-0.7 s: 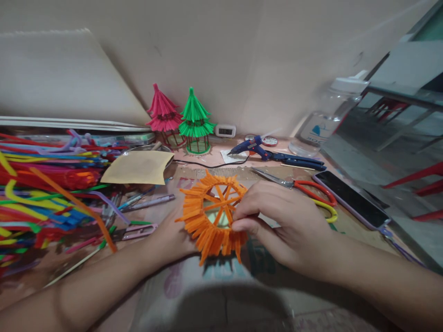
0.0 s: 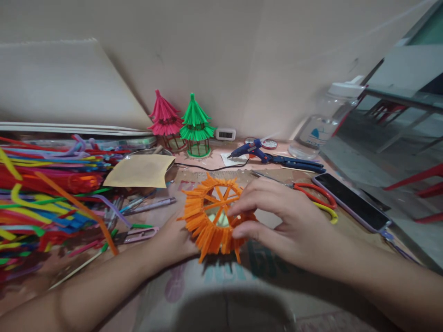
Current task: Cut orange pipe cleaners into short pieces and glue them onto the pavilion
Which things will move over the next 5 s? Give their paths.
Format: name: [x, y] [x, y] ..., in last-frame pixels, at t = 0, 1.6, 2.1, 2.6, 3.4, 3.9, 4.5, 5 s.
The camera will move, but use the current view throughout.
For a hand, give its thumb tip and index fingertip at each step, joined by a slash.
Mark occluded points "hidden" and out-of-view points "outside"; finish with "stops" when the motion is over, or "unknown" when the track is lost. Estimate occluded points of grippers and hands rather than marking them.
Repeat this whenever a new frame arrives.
orange pipe cleaner pavilion: [215, 219] [228, 217] stops
blue hot glue gun: [248, 148] [247, 146] [243, 148] [287, 128] [318, 111] [309, 121] [311, 118] [332, 108]
left hand: [220, 238]/[229, 218] [218, 184]/[223, 184] unknown
right hand: [230, 232]/[229, 220] [253, 164]/[255, 149] [246, 156]/[247, 155] [265, 145]/[262, 145] [280, 130]/[277, 137] [276, 134]/[274, 140] [274, 136]/[271, 141] [295, 135]/[272, 147]

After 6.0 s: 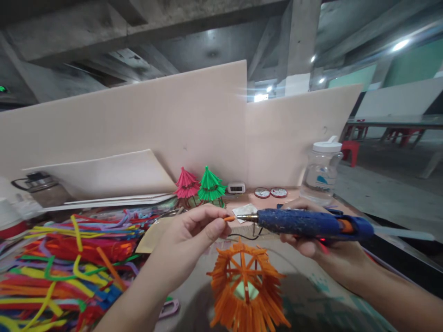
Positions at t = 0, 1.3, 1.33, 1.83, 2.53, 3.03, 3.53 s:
blue hot glue gun: [313, 225] [280, 199] [277, 199] [256, 201] [252, 210] stops
short orange pipe cleaner piece: [228, 219] [216, 206] [214, 206] [218, 214] [236, 252] [242, 263] [241, 262]
left hand: [227, 221]/[230, 218] [211, 209]/[208, 205] [209, 210]/[206, 204] [212, 208]/[212, 208] [228, 251]/[232, 249] [233, 258]/[240, 259] [233, 259]/[240, 262]
right hand: [294, 253]/[282, 225] [269, 213]/[271, 216] [267, 211]/[270, 215] [257, 209]/[260, 208] [292, 235]/[292, 234] [276, 295]/[265, 291] [267, 289]/[260, 289]

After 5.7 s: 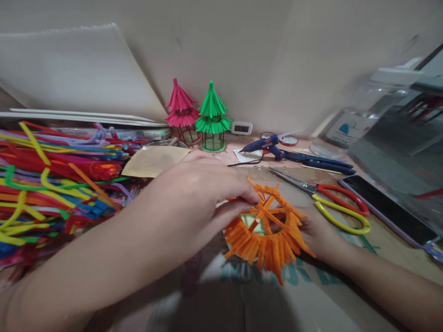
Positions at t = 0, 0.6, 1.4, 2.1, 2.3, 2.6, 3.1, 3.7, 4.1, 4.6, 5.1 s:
left hand: [251, 202]/[254, 209] [249, 201]/[249, 209] [246, 199]/[246, 210] [246, 196]/[246, 212] [245, 197]/[247, 212] [246, 197]/[244, 212] [246, 201]/[247, 212] [246, 198]/[246, 202] [243, 201]/[238, 209] [242, 200]/[237, 210] [240, 205]/[239, 205]

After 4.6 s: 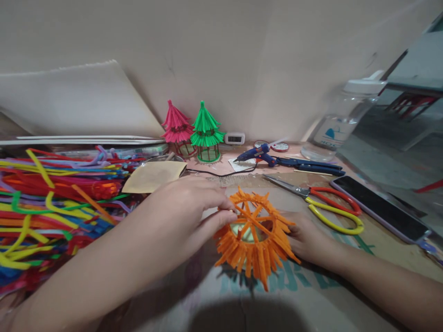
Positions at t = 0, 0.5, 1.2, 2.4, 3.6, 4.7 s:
orange pipe cleaner pavilion: [253, 234] [254, 234] [254, 234] [252, 235] [233, 251] [233, 251]
short orange pipe cleaner piece: hidden hidden hidden hidden [251, 198] [224, 180]
left hand: [233, 211]/[230, 220] [232, 215]/[232, 215] [232, 214]/[230, 222] [218, 209]/[229, 197] [209, 187]/[215, 187] [230, 185]/[234, 188]
right hand: [268, 233]/[269, 246] [267, 231]/[267, 244] [263, 233]/[268, 245] [264, 235]/[266, 246] [258, 204]/[254, 206] [230, 190]/[220, 174]

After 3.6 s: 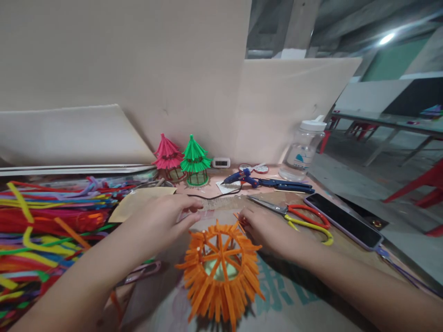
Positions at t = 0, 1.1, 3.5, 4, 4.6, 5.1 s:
blue hot glue gun: [239, 176] [239, 176] [278, 186] [277, 187] [276, 188] [262, 176]
short orange pipe cleaner piece: [239, 219] [209, 209] [199, 195] [199, 198] [199, 199] [193, 193]
left hand: [199, 212]/[204, 212] [213, 213]/[217, 214] [194, 198]/[204, 197] [195, 199]/[208, 197] [196, 199]/[208, 197] [189, 194]/[200, 196]
right hand: [245, 225]/[242, 227] [214, 217]/[206, 204] [268, 213]/[264, 208] unknown

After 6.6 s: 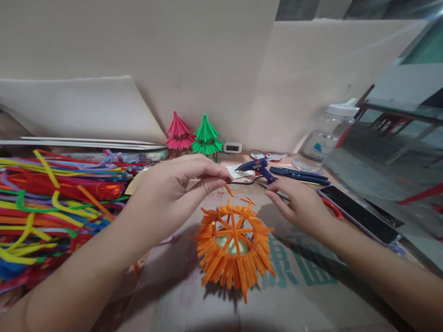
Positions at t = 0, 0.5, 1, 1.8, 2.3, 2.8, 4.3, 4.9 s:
orange pipe cleaner pavilion: [234, 246] [236, 244] [230, 249] hidden hidden [245, 258] stops
short orange pipe cleaner piece: [228, 190] [236, 204] [242, 211] [228, 211] [235, 214] [236, 216] stops
left hand: [224, 179]/[232, 182] [233, 195]/[246, 197] [236, 202]/[247, 210] [230, 201]/[235, 205] [236, 204]/[244, 209] [237, 206]/[244, 211] [240, 210]/[243, 220] [239, 211]/[242, 219]
right hand: [268, 192]/[267, 196] [259, 234]/[248, 227] [250, 240]/[242, 237] unknown

